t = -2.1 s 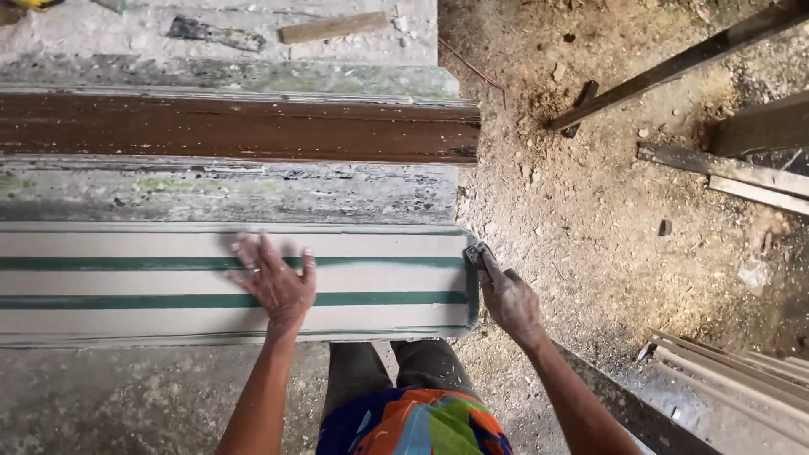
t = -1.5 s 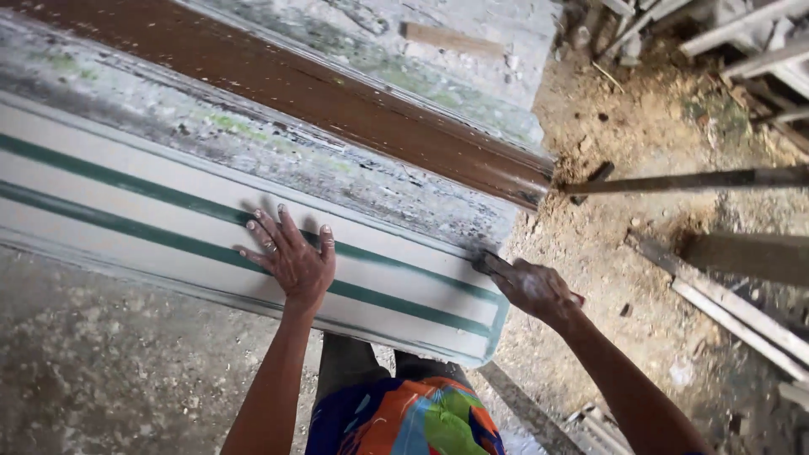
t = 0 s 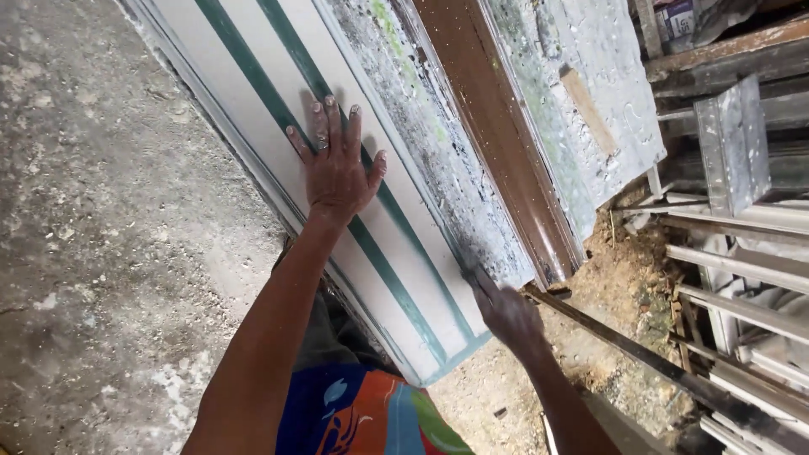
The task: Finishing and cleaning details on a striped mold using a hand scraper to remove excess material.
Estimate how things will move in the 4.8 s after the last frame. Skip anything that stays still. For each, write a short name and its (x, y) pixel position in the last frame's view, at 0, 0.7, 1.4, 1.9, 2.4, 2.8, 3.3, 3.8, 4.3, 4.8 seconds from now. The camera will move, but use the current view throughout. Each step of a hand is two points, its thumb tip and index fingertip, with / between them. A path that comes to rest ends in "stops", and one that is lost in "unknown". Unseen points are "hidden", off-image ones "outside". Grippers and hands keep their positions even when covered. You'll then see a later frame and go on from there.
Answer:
metal hand scraper: (482, 282) (437, 210) (450, 235) (443, 222) (419, 186) (410, 162) (396, 149) (390, 124) (381, 114) (362, 88)
left hand: (384, 153)/(359, 112) (381, 155)/(357, 113) (384, 156)/(362, 115) (383, 157)/(360, 117) (319, 50)/outside (282, 1)/outside (285, 4)/outside (289, 5)/outside stops
right hand: (461, 292)/(475, 288) (430, 221)/(434, 204) (442, 245)/(445, 230) (436, 234)/(440, 218) (407, 188)/(417, 181) (397, 168)/(410, 162) (378, 147)/(395, 149) (380, 123)/(391, 114) (367, 116)/(385, 118) (348, 89)/(364, 83)

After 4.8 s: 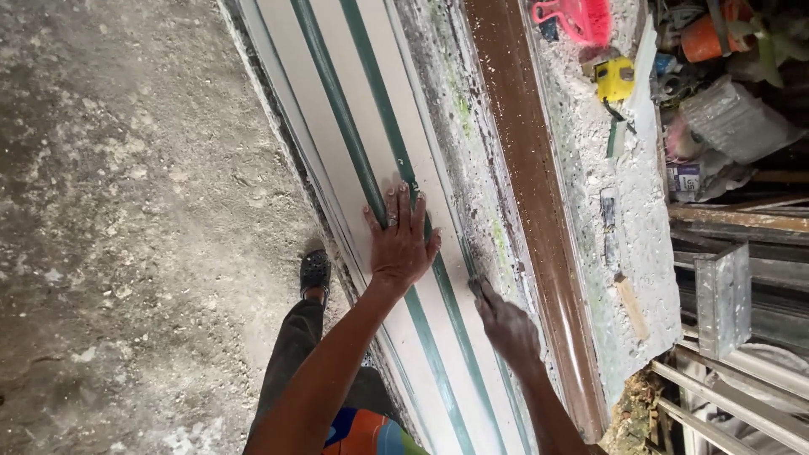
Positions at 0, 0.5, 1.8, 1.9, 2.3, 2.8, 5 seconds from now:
metal hand scraper: (483, 292) (480, 277) (433, 129) (444, 154) (476, 231) (536, 441) outside
left hand: (439, 227)/(423, 191) (438, 229)/(422, 193) (437, 226)/(419, 189) (438, 226)/(419, 189) (437, 229)/(418, 194) (441, 225)/(418, 186) (422, 300)/(429, 274)
right hand: (475, 296)/(481, 281) (471, 280)/(476, 268) (426, 141)/(434, 129) (433, 161)/(438, 149) (469, 243)/(471, 226) (533, 449)/(519, 420) outside

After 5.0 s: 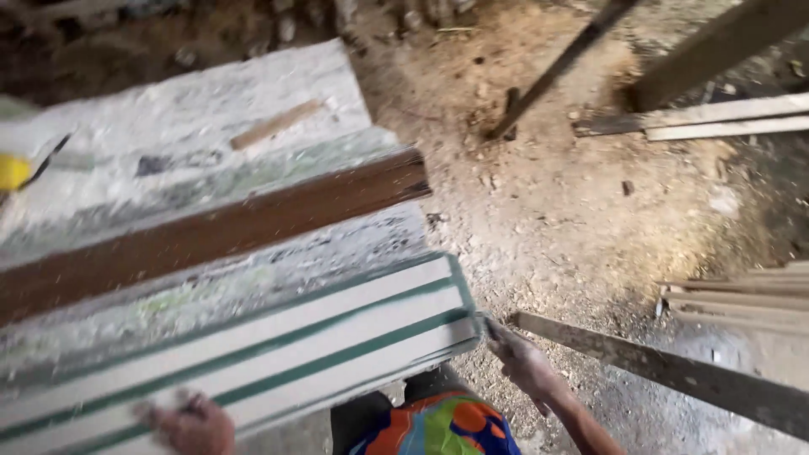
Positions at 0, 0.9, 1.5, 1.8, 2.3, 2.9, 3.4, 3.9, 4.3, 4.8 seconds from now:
metal hand scraper: (501, 336) (495, 339) (498, 338) (511, 332) (458, 357) (443, 360) (448, 351) (429, 366) (482, 424) outside
left hand: (197, 402)/(153, 408) (214, 386)/(180, 393) (213, 385)/(175, 391) (214, 384)/(173, 391) (217, 380)/(174, 388) (216, 403)/(175, 404) (237, 400)/(193, 409) (236, 406)/(197, 407) (236, 413)/(198, 409) (237, 419)/(201, 407)
right hand: (494, 346)/(487, 320) (506, 353)/(486, 335) (520, 350)/(484, 342) (529, 341)/(502, 333) (477, 364)/(437, 354) (460, 371)/(433, 356) (465, 363)/(441, 354) (441, 381)/(422, 361) (482, 443)/(484, 410) outside

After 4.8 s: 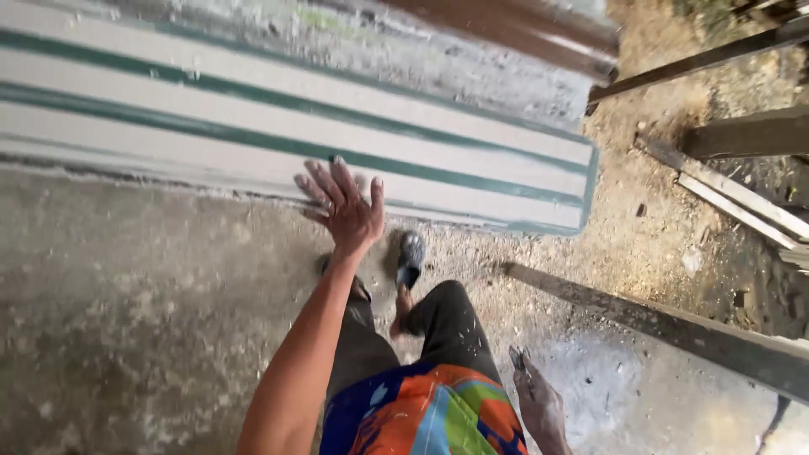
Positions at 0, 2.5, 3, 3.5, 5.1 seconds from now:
metal hand scraper: (520, 363) (459, 232) (494, 238) (536, 240) (642, 272)
left hand: (377, 179)/(330, 155) (384, 193)/(360, 152) (380, 196)/(354, 153) (384, 193)/(353, 150) (399, 195)/(359, 148)
right hand: (519, 370)/(525, 355) (464, 251)/(470, 226) (501, 253)/(492, 236) (525, 255)/(537, 233) (635, 277)/(622, 269)

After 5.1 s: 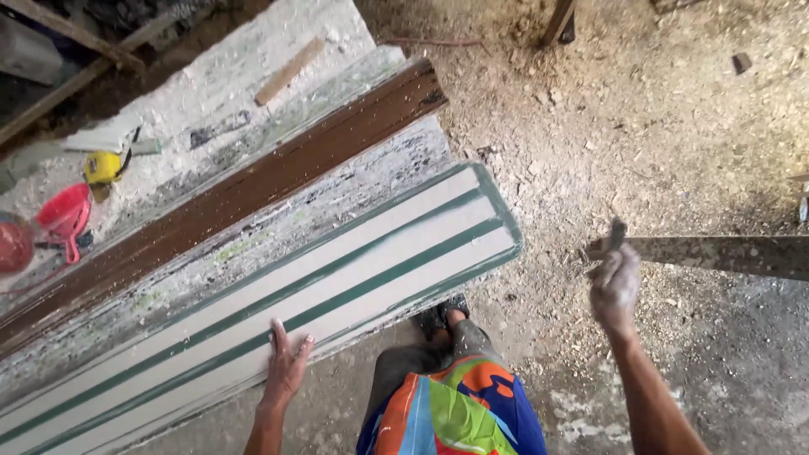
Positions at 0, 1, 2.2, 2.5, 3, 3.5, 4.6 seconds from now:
metal hand scraper: (616, 240) (487, 283) (475, 283) (385, 308) (361, 326) (340, 339) (301, 364)
left hand: (310, 335)/(275, 316) (306, 327)/(273, 310) (291, 338)/(266, 335) (292, 348)/(264, 351) (287, 352)/(264, 352) (282, 354)/(261, 352) (210, 412)/(224, 389)
right hand: (606, 253)/(594, 248) (498, 308)/(492, 282) (491, 293)/(467, 288) (405, 316)/(390, 314) (377, 330)/(359, 328) (358, 339)/(332, 344) (308, 369)/(294, 361)

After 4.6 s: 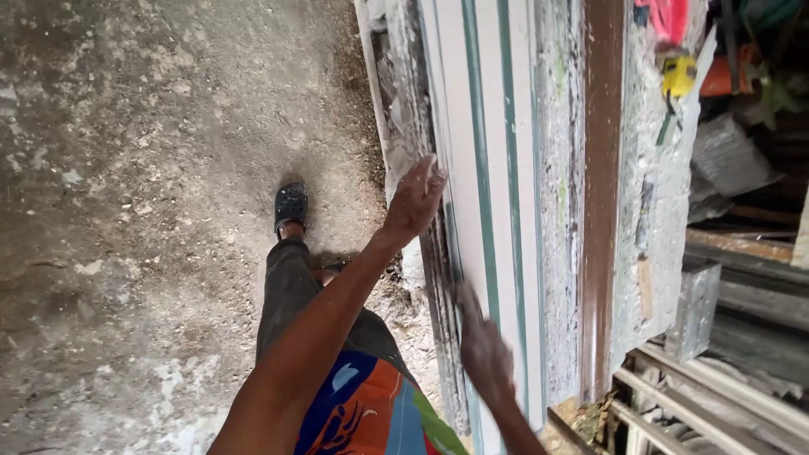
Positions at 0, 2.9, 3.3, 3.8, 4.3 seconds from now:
metal hand scraper: (468, 303) outside (495, 438) (454, 312) (444, 212)
left hand: (445, 172)/(434, 155) (382, 205)/(374, 171) (418, 234)/(413, 202) (452, 122)/(462, 95) (428, 75)/(450, 51)
right hand: (466, 318)/(463, 284) outside (484, 454)/(485, 438) (440, 330)/(454, 314) (423, 215)/(452, 215)

